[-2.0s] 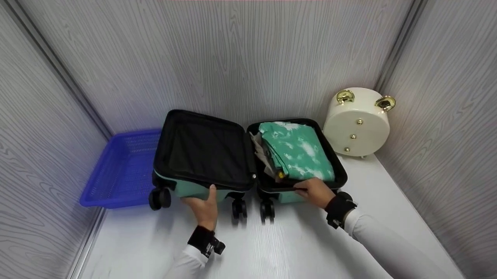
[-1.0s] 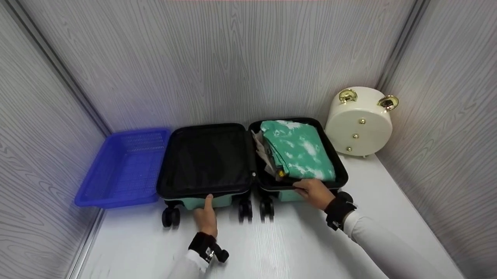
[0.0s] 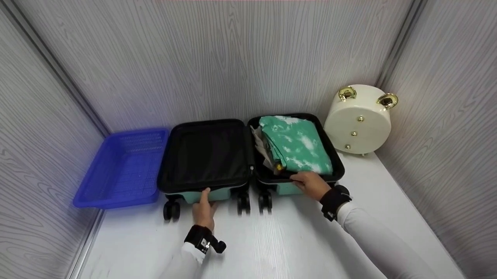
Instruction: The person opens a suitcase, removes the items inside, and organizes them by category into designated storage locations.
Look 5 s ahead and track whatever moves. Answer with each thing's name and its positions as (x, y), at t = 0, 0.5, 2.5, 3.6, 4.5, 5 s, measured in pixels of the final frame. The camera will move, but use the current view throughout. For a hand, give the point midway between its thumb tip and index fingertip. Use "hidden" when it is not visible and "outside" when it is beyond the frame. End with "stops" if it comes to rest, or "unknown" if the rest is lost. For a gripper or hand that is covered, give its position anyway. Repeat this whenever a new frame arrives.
blue plastic basket: (125, 168) (125, 168) (125, 167) (112, 158) (184, 144) (243, 174)
left hand: (205, 185) (202, 189) (106, 197) (92, 184) (141, 159) (185, 171)
right hand: (288, 178) (288, 179) (294, 179) (293, 179) (293, 176) (302, 148)

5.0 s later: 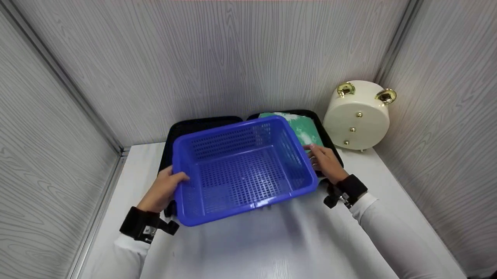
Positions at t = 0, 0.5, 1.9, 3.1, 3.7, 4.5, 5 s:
blue plastic basket: (242, 170) (263, 204) (272, 233) stops
green and white tie-dye garment: (304, 132) (304, 132) (304, 132) (304, 132) (304, 132) (293, 137) (292, 138)
left hand: (185, 167) (204, 188) (218, 217) (247, 146) (267, 143) (266, 140) (271, 145)
right hand: (301, 144) (308, 168) (313, 200) (319, 140) (319, 143) (318, 148) (317, 149)

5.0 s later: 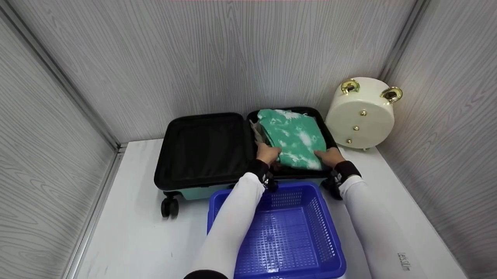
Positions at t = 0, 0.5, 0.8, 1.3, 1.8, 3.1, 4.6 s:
green and white tie-dye garment: (294, 139) (296, 140) (298, 140) (298, 144) (297, 145) (282, 144) (269, 220)
left hand: (271, 144) (278, 146) (282, 144) (281, 143) (270, 137) (263, 125) (238, 205)
right hand: (319, 148) (320, 147) (323, 144) (322, 143) (317, 142) (299, 142) (287, 199)

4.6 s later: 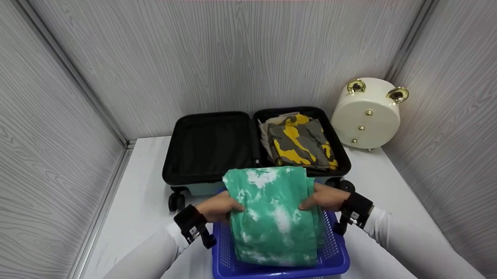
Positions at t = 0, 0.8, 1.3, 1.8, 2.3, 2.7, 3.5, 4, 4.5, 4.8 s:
green and white tie-dye garment: (273, 215) (275, 220) (274, 227) stops
left hand: (243, 201) (243, 199) (238, 215) (238, 213) (246, 208) (247, 231) (274, 150) (275, 145) stops
right hand: (291, 196) (290, 194) (293, 209) (291, 209) (296, 201) (295, 224) (310, 146) (324, 144) (321, 152) (320, 152)

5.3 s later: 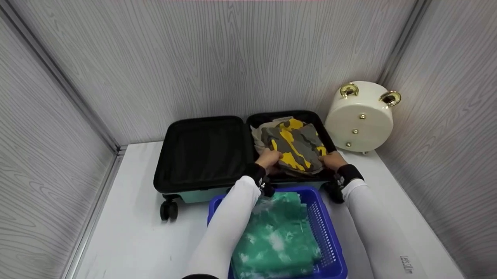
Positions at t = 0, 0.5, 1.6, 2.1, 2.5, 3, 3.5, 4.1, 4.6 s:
yellow and gray camouflage garment: (295, 145) (297, 145) (296, 132) (295, 139) (290, 157) (283, 188) (278, 228) (276, 233) (276, 234)
left hand: (274, 149) (276, 145) (278, 115) (269, 125) (257, 142) (245, 169) (243, 208) (237, 224) (233, 222)
right hand: (317, 156) (315, 150) (309, 135) (314, 137) (309, 148) (301, 172) (293, 207) (291, 221) (299, 220)

